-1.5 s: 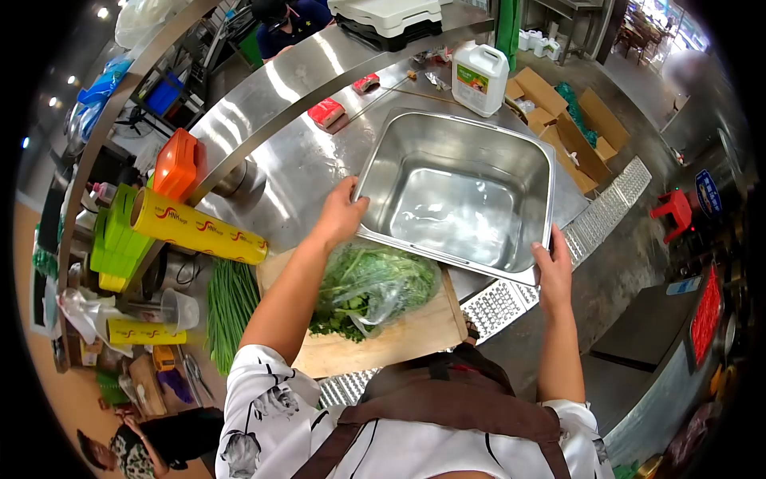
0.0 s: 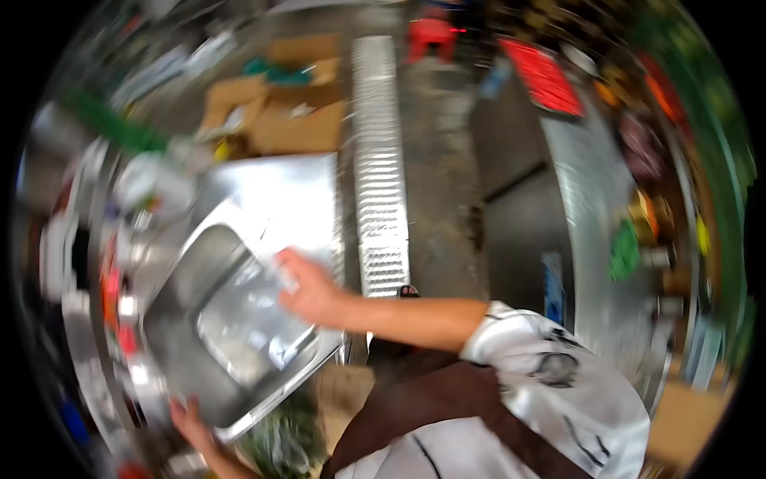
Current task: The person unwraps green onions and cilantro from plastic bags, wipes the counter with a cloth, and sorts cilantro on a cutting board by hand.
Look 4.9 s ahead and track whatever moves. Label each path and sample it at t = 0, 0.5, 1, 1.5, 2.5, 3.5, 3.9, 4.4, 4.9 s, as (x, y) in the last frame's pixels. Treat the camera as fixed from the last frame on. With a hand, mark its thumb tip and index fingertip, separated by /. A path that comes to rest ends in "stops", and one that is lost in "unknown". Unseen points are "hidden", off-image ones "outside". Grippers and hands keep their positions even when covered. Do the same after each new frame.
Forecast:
deep stainless steel pan: (237, 321) (437, 325) (599, 298) (642, 376) (638, 413) (637, 423) (654, 419) (672, 362) (652, 196)

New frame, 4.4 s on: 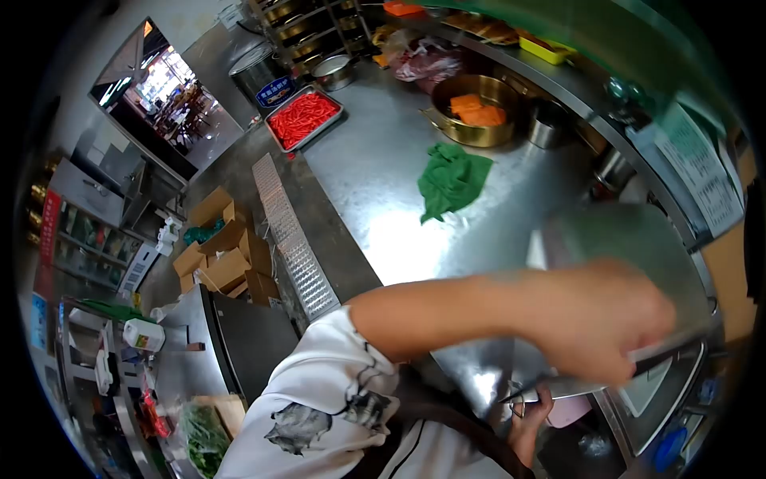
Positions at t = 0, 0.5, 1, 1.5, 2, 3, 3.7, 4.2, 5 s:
deep stainless steel pan: (610, 257) (323, 112) (349, 77) (322, 111) stops
green cloth: (452, 181) (452, 181) (452, 181) (462, 173) (359, 202) (408, 264) (432, 197) stops
left hand: (610, 365)/(627, 342) (215, 228)/(222, 229) (240, 326)/(244, 333) (273, 315)/(271, 318) (301, 320)/(301, 319) (375, 293)/(378, 275) (273, 383)/(265, 364) outside (217, 469)/(211, 474)
right hand: (543, 384)/(542, 373) (358, 170)/(359, 167) (348, 100)/(351, 102) (407, 173)/(426, 153) (361, 218)/(362, 197) (404, 267)/(400, 263) (393, 190)/(401, 162) (202, 443)/(189, 437) (328, 271)/(333, 247)

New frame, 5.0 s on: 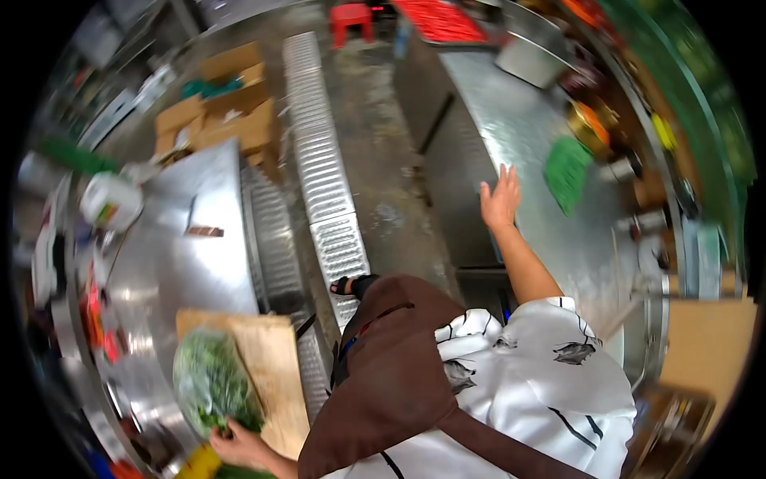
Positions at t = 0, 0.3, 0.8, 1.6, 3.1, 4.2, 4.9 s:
green cloth: (567, 171) (567, 171) (515, 160) (163, 405) (130, 302) (172, 288) (172, 290)
wooden cutting board: (249, 383) (249, 383) (249, 383) (252, 404) (249, 392) (242, 388) (243, 389)
clear plastic bag: (213, 378) (212, 383) (225, 393) (229, 377) (248, 376) (242, 384) (240, 383)
bunch of cilantro: (215, 388) (217, 393) (230, 402) (236, 385) (253, 381) (247, 391) (243, 391)
left hand: (224, 422)/(214, 430) (222, 423)/(214, 428) (257, 458)/(254, 458) (269, 426)/(266, 431) (276, 413)/(271, 426) stops
right hand: (484, 184)/(505, 165) (566, 194)/(588, 187) (526, 137)/(519, 132) (175, 393)/(173, 399) (151, 298)/(136, 298) (224, 300)/(204, 297) (210, 240)/(217, 225)

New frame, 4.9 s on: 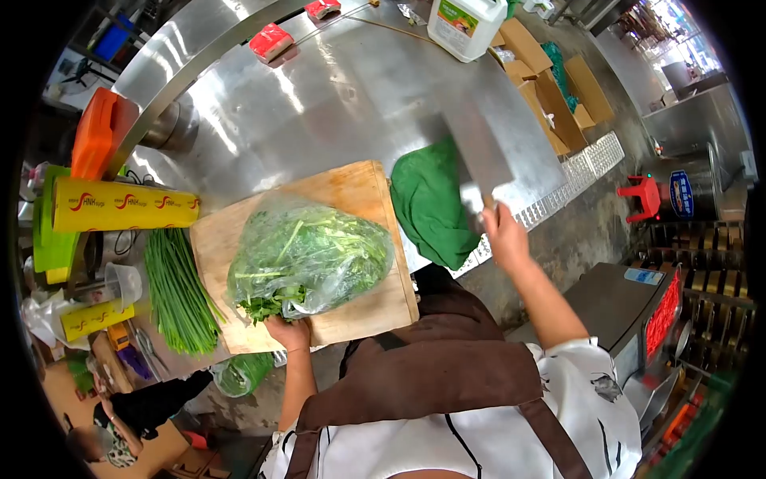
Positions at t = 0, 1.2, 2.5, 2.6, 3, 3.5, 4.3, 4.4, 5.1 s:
green cloth: (433, 204) (433, 204) (516, 134) (533, 167) (455, 188) (452, 162) (452, 162) (452, 162) (465, 158)
cleaver with wooden handle: (479, 156) (248, 155) (221, 160) stops
clear plastic bag: (311, 255) (309, 254) (298, 274) (300, 263) (305, 246) (291, 262) (305, 253) stops
bunch of cilantro: (305, 263) (306, 266) (294, 278) (295, 270) (300, 261) (290, 271) (286, 285) stops
left hand: (291, 308)/(279, 302) (294, 299)/(281, 293) (290, 295)/(276, 292) (291, 303)/(275, 299) (279, 319)/(266, 311) (235, 303)/(232, 295) (223, 349)/(221, 341) (214, 367)/(198, 359) (253, 173)/(251, 184)
right hand: (483, 213)/(494, 210) (282, 170)/(278, 153) (496, 127)/(505, 107) (516, 152)/(529, 135) (434, 180)/(431, 157) (364, 284)/(338, 270) (288, 140)/(281, 112) (353, 131)/(357, 91) (484, 147)/(477, 147)

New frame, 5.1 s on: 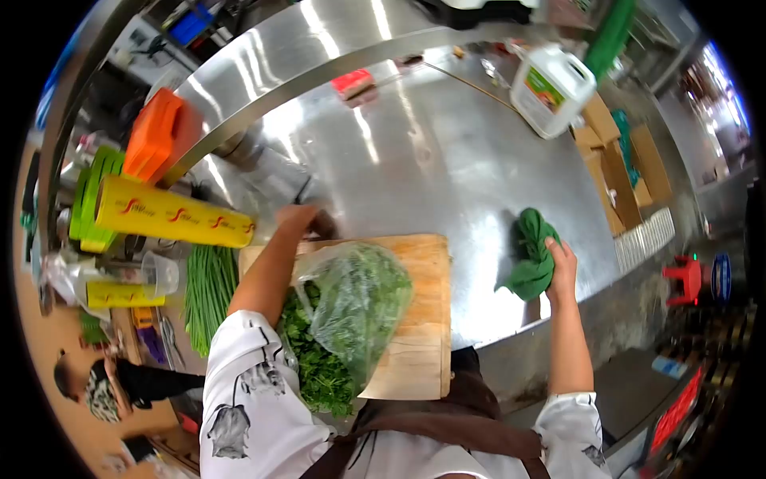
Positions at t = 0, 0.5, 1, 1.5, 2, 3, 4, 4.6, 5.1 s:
green cloth: (530, 254) (532, 238) (576, 188) (387, 148) (563, 214) (495, 290) stops
cleaver with wooden handle: (285, 186) (353, 171) (499, 215) (286, 190) (289, 194) (282, 174) stops
clear plastic bag: (357, 309) (357, 309) (357, 309) (357, 309) (357, 309) (357, 309) (357, 309) (365, 294) (363, 302)
left hand: (315, 211)/(311, 222) (330, 226)/(321, 216) (436, 310)/(432, 273) (265, 304)/(253, 278) (254, 268)/(252, 262) (231, 279)/(242, 262) (340, 350)/(312, 334) (379, 330)/(323, 285) (390, 323)/(351, 276)
right hand: (550, 240)/(542, 236) (506, 230)/(522, 180) (582, 156)/(566, 151) (386, 180)/(380, 151) (558, 225)/(568, 200) (446, 332)/(436, 289) (430, 292)/(450, 254) (415, 301)/(420, 278) (409, 309)/(413, 278)

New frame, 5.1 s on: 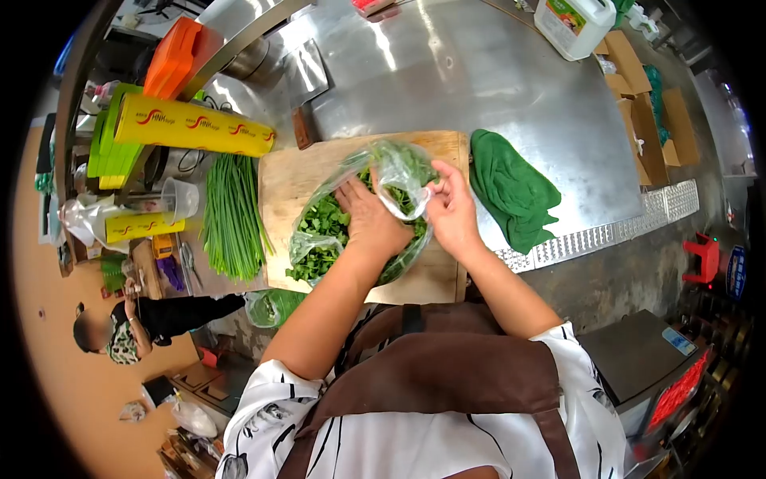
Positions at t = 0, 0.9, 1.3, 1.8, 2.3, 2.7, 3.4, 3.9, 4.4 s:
clear plastic bag: (383, 198) (371, 205) (370, 208) (379, 209) (394, 170) (455, 138) (485, 176) (488, 160) (549, 154)
bunch of cilantro: (357, 218) (344, 219) (356, 212) (392, 214) (411, 171) (434, 147) (452, 162) (450, 125) (459, 98)
left hand: (409, 215)/(371, 162) (381, 206)/(373, 175) (399, 237)/(396, 189) (397, 238)/(383, 175) (346, 157)/(379, 130) (384, 138)/(378, 116) (486, 145)/(475, 109) (436, 125)/(427, 102) (395, 45)/(410, 48)
right hand: (429, 198)/(434, 166) (411, 173)/(426, 163) (403, 169)/(378, 163) (410, 129)/(422, 85) (469, 62)/(482, 27) (579, 70)/(590, 51) (470, 101)/(426, 51) (554, 113)/(553, 75) (578, 140)/(589, 125)

